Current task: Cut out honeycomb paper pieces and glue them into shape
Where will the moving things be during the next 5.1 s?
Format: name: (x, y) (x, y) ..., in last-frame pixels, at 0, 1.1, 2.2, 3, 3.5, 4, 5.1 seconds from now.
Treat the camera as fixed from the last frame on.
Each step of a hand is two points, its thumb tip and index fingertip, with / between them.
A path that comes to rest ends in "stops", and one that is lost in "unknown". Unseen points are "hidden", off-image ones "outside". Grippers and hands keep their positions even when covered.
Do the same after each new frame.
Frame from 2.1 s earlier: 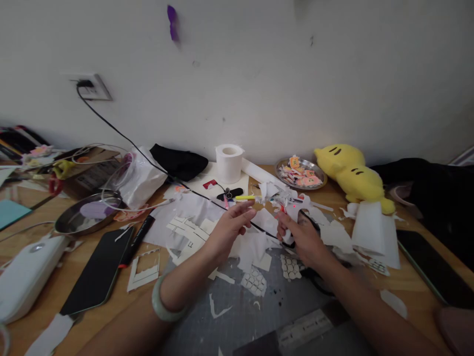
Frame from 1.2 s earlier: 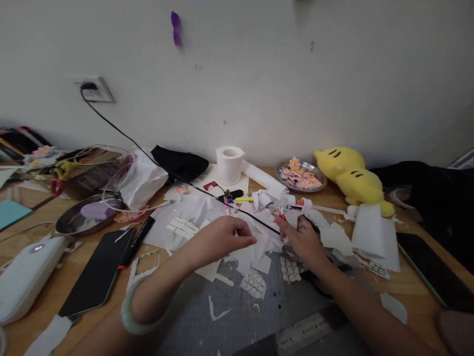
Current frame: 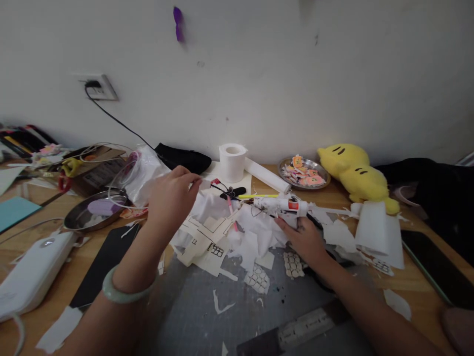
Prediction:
white hot glue gun: (287, 206) (306, 194) (312, 199) (284, 221) (279, 232) (278, 234) (277, 243)
left hand: (199, 181)/(201, 184) (251, 276)/(257, 264) (250, 264)/(247, 264) (250, 305)/(259, 287) (249, 301)/(258, 287) stops
right hand: (276, 219)/(279, 226) (295, 198)/(301, 212) (298, 200)/(308, 213) (277, 237)/(281, 232) (280, 244)/(280, 239) (284, 244)/(282, 242) (286, 248)/(281, 242)

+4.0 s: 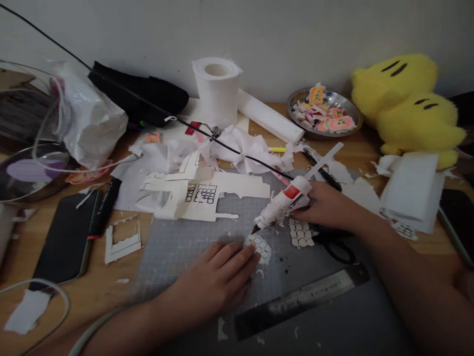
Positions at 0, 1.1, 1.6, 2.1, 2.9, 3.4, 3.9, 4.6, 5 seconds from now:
white hot glue gun: (285, 200) (283, 211) (285, 213) (286, 213) (289, 214) (287, 213) (289, 214) stops

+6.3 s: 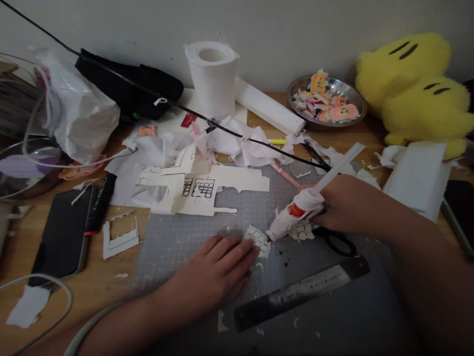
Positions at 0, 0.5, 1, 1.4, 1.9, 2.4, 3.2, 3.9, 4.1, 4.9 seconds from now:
white hot glue gun: (295, 212) (295, 210) (294, 208) (293, 206) (291, 205) (291, 204) (289, 204) (288, 204) stops
right hand: (312, 211)/(303, 214) (310, 210)/(306, 212) (309, 208)/(305, 210) (311, 206)/(307, 207) (310, 207)/(302, 205) (309, 206)/(301, 203) (308, 204)/(302, 203) (306, 204)/(296, 202) (306, 205)/(296, 202) (300, 205)/(293, 204)

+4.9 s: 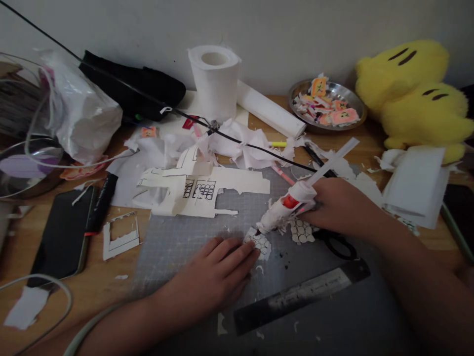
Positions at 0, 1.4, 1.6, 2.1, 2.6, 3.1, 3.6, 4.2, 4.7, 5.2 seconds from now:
white hot glue gun: (286, 206) (283, 167) (284, 161) stops
honeycomb-patterned paper piece: (258, 244) (259, 246) (260, 248) (261, 251) (261, 252) (258, 254) (264, 257) (258, 252) (257, 245) (257, 242)
left hand: (250, 274)/(260, 255) (251, 283)/(260, 259) (251, 286)/(261, 260) (252, 286)/(259, 265) (253, 277)/(254, 265) (249, 264)/(246, 226) (257, 285)/(260, 269) (263, 309)/(268, 282) (258, 298)/(266, 272) (253, 288)/(262, 266)
right hand: (300, 208)/(293, 207) (285, 174)/(287, 179) (292, 170)/(288, 168) (313, 227)/(305, 230) (302, 253)/(299, 257) (286, 285)/(298, 278) (284, 282)/(294, 271) (290, 274)/(287, 257) (279, 247)/(274, 245) (276, 247)/(273, 250)

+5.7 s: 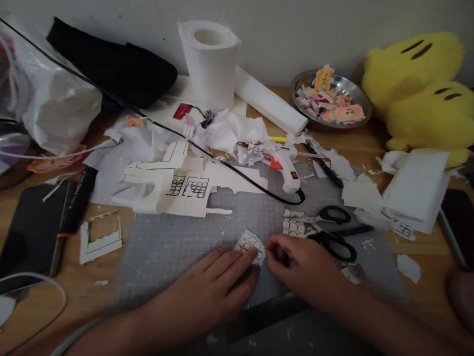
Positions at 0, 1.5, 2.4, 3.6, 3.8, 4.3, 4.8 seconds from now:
left hand: (239, 290)/(254, 275) (246, 290)/(258, 261) (246, 295)/(260, 265) (241, 288)/(256, 263) (242, 289)/(257, 263) stops
right hand: (270, 255)/(268, 257) (270, 256)/(262, 259) (270, 255)/(260, 260) (269, 246)/(261, 253) (268, 246)/(259, 252) (275, 260)/(261, 255) (273, 255)/(261, 257)

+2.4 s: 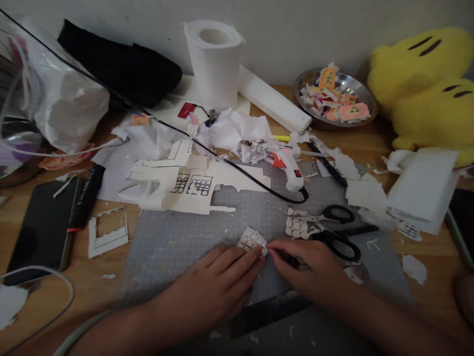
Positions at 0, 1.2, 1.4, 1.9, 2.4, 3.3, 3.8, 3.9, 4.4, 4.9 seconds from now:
right hand: (273, 253)/(263, 258) (272, 244)/(264, 251) (272, 244)/(262, 250) (278, 258)/(264, 253) (276, 253)/(265, 255) (271, 244)/(261, 251) (280, 255)/(261, 252) (280, 255)/(261, 253) (272, 243)/(259, 246) (275, 250)/(258, 250)

